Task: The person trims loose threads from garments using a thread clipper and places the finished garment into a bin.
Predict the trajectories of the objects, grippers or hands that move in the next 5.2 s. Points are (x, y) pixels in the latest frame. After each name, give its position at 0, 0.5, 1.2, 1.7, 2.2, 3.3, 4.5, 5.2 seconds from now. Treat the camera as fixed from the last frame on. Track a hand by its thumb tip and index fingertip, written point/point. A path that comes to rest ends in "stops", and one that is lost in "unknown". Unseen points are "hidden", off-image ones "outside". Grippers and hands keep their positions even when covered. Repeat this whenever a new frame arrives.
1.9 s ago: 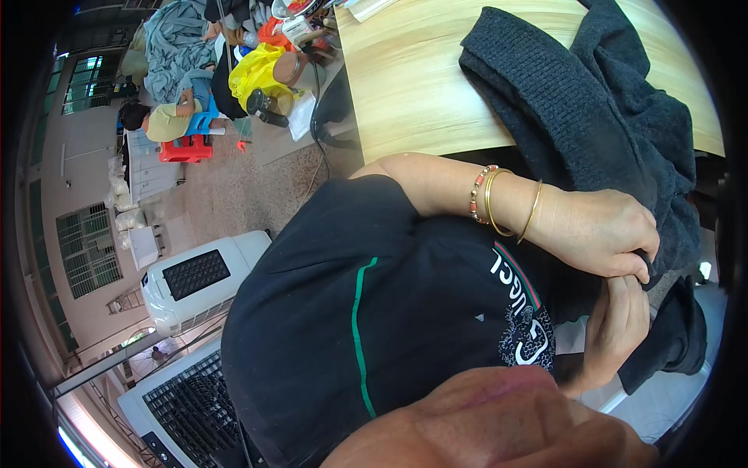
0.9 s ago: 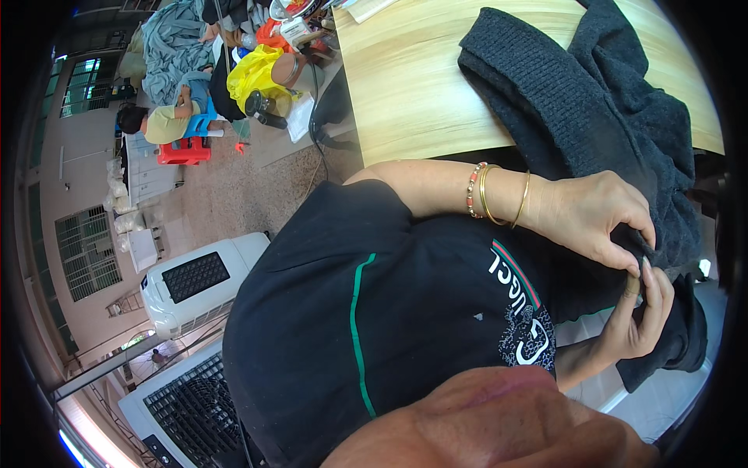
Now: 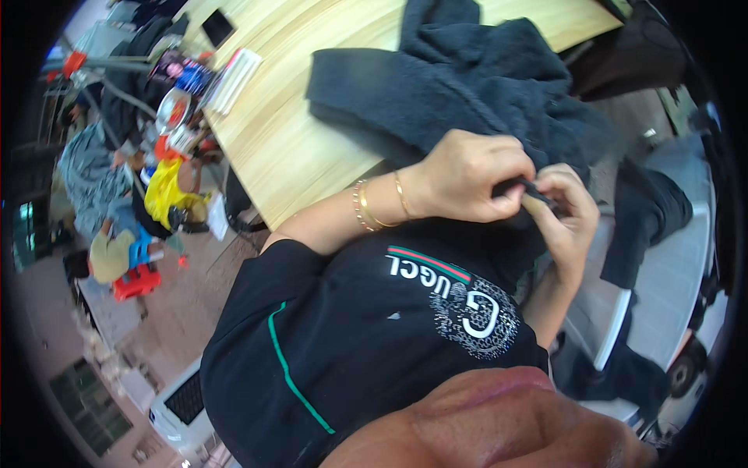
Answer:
dark gray knit cardigan: (479, 94) (484, 114) (569, 203) (629, 263) (624, 254) hidden hidden hidden
dark folded garment: (640, 213) (640, 213) (640, 213) (640, 213) (646, 191) hidden (649, 206) hidden
left hand: (514, 186)/(522, 180) (498, 97)/(488, 68) (537, 330)/(553, 330) (522, 308)/(538, 309) (511, 291)/(524, 286) (501, 276)/(510, 268) (494, 277)/(500, 269) (509, 258)/(514, 251)
right hand: (525, 198)/(537, 188) (510, 199)/(525, 156) (636, 227)/(645, 168) (658, 351)/(655, 352) (639, 186)/(671, 178) (652, 267)/(658, 272) (653, 214)/(658, 225) (661, 292)/(668, 301)

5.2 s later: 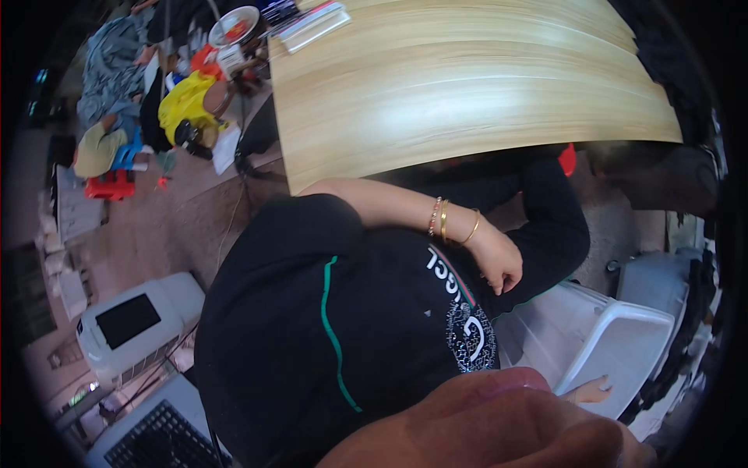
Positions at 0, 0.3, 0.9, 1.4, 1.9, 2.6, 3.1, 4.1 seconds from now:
left hand: (495, 295)/(500, 290) (482, 294)/(487, 289) (478, 295)/(482, 289) (507, 202)/(512, 189) (537, 172)/(531, 144) (569, 199)/(571, 202) (578, 182)/(579, 184) (550, 143)/(561, 120)

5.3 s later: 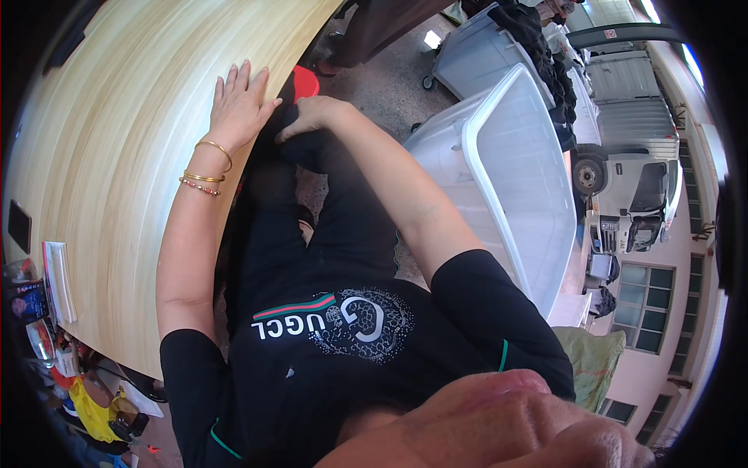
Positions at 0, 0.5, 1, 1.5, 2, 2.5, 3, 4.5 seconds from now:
right hand: (280, 145)/(305, 117) (278, 122)/(306, 112) (307, 136)/(320, 108) (326, 140)/(350, 124) (349, 113)/(345, 114) (326, 152)/(348, 118) (331, 122)/(344, 110) (331, 133)/(345, 109)

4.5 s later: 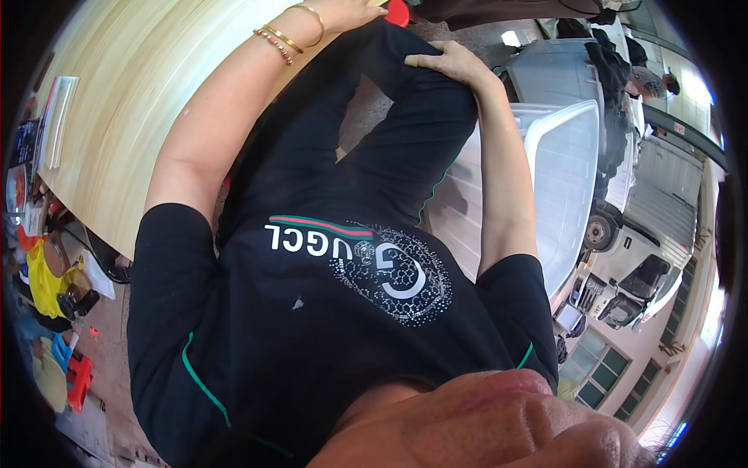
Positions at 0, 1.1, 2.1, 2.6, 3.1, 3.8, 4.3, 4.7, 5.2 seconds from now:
left hand: (379, 10)/outside (382, 17)/outside (295, 20)/outside outside outside unknown
right hand: (409, 64)/(426, 51) (404, 59)/(421, 47) (409, 43)/(424, 46) (409, 43)/(423, 54) (414, 44)/(426, 49) (405, 42)/(419, 48) (410, 46)/(423, 49) (407, 4)/outside (401, 34)/(395, 14)

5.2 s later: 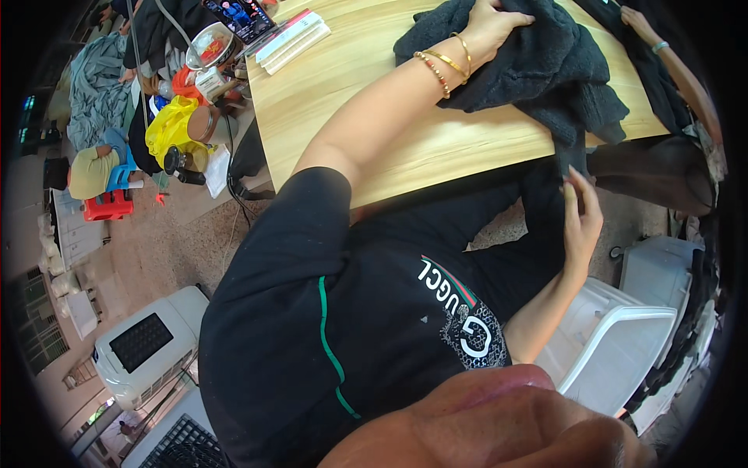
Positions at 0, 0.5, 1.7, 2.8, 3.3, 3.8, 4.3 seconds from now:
dark gray buttoned cardigan: (532, 64) (544, 101) (512, 99) (492, 106) (484, 122) (453, 105) (470, 112)
left hand: (529, 14)/(522, 9) (540, 223)/(544, 230) (525, 176)/(520, 142) (404, 21)/(406, 11) (375, 12)/outside (376, 10)/outside (384, 9)/outside
right hand: (567, 187)/(571, 169) (605, 223)/(612, 210) (581, 45)/(582, 27) (592, 193)/(592, 184) (601, 202)/(605, 195) (616, 217)/(622, 210) (610, 214)/(614, 206)

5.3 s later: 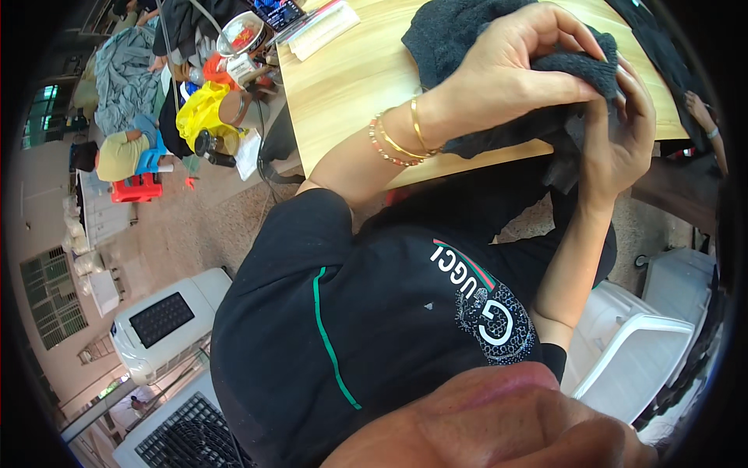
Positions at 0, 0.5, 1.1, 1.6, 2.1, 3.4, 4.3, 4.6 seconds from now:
dark gray buttoned cardigan: (532, 88) (576, 117) (631, 170) (636, 185) (655, 193) (607, 130) (551, 100) (551, 102)
left hand: (585, 90)/(595, 58) (563, 123)/(583, 83) (594, 14)/(596, 15) (697, 169)/(700, 162) (636, 80)/(635, 80) outside (617, 193)/(615, 170) (609, 204)/(609, 187)
right hand: (581, 83)/(615, 62) (678, 159)/(685, 140) unknown

